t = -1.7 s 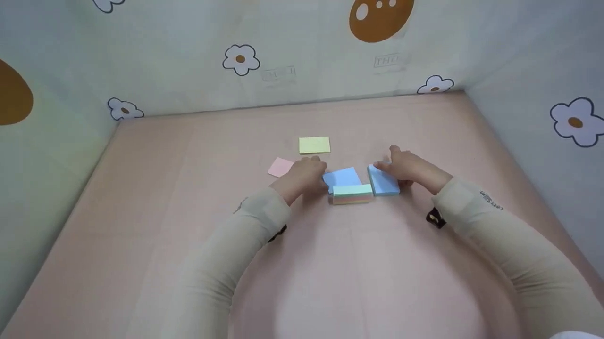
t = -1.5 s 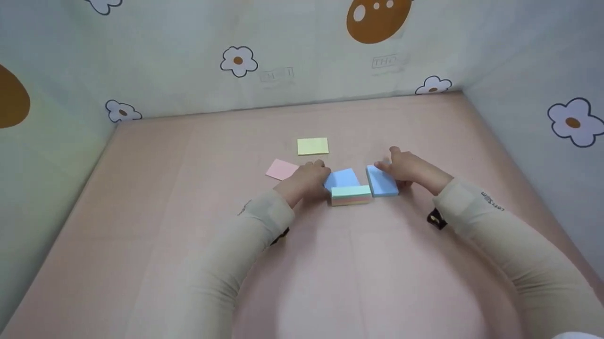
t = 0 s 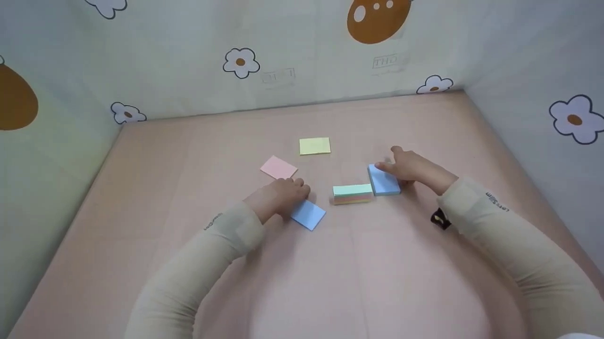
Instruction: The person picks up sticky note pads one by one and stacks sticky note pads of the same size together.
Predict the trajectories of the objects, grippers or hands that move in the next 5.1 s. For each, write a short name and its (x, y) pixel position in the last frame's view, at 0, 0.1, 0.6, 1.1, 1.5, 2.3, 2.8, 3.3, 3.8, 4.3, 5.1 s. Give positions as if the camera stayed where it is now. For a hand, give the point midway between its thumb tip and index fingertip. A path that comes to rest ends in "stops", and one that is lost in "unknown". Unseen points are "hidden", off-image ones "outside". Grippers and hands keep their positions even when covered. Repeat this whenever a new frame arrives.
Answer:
blue sticky note pad: (308, 215) (310, 217) (330, 225) (335, 230) (369, 230) (381, 231) (396, 186) (385, 176) stops
left hand: (292, 209) (294, 212) (312, 225) (321, 231) (296, 228) stops
right hand: (382, 159) (383, 159) (353, 221) (341, 236) (372, 238) (373, 223) (387, 181) (378, 168) (376, 168) (375, 177) (377, 177)

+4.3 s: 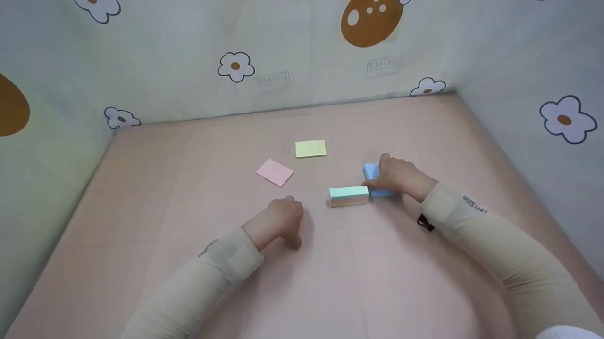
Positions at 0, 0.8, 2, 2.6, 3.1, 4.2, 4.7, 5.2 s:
left hand: (292, 233) (292, 232) (291, 231) (291, 231) (291, 232) (367, 187) (371, 195) (370, 197)
right hand: (371, 179) (373, 178) (373, 180) (372, 178) (372, 178) (391, 192) stops

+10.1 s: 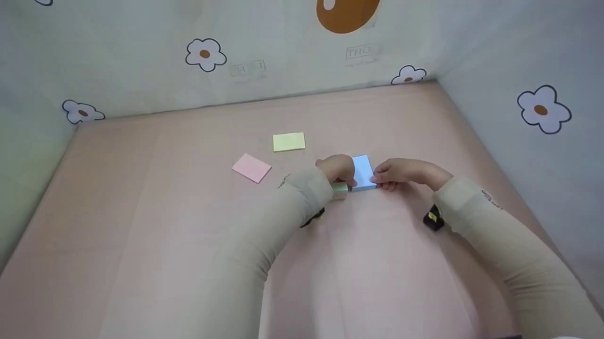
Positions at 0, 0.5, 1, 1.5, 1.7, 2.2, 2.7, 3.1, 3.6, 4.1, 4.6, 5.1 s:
pink sticky note pad: (252, 168) (252, 168) (252, 167) (252, 167) (254, 166) (267, 165) (282, 174) (294, 171) (312, 166) (314, 165) (354, 154) (358, 169)
left hand: (348, 186) (347, 187) (285, 158) (249, 174) (253, 173) (269, 167) (269, 177) (282, 178) (303, 173) (276, 183) (271, 187) (272, 186)
right hand: (371, 187) (371, 186) (373, 183) (375, 174) (374, 166) (347, 154) (317, 155) (317, 159) (317, 169) (313, 170) (349, 153) (352, 167)

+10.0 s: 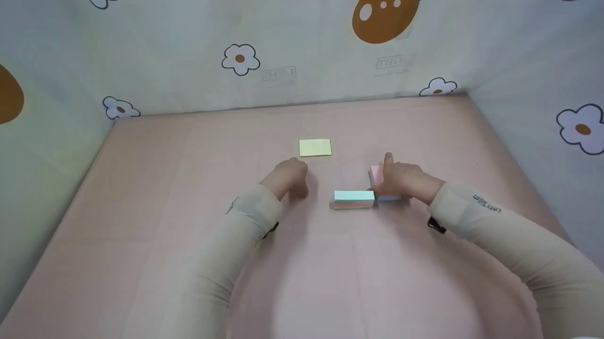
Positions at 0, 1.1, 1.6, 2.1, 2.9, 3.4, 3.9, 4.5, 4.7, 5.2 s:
left hand: (296, 189) (296, 190) (297, 189) (297, 189) (342, 174) (369, 189) (376, 194) stops
right hand: (376, 176) (376, 173) (376, 175) (375, 175) (400, 186) (401, 202) stops

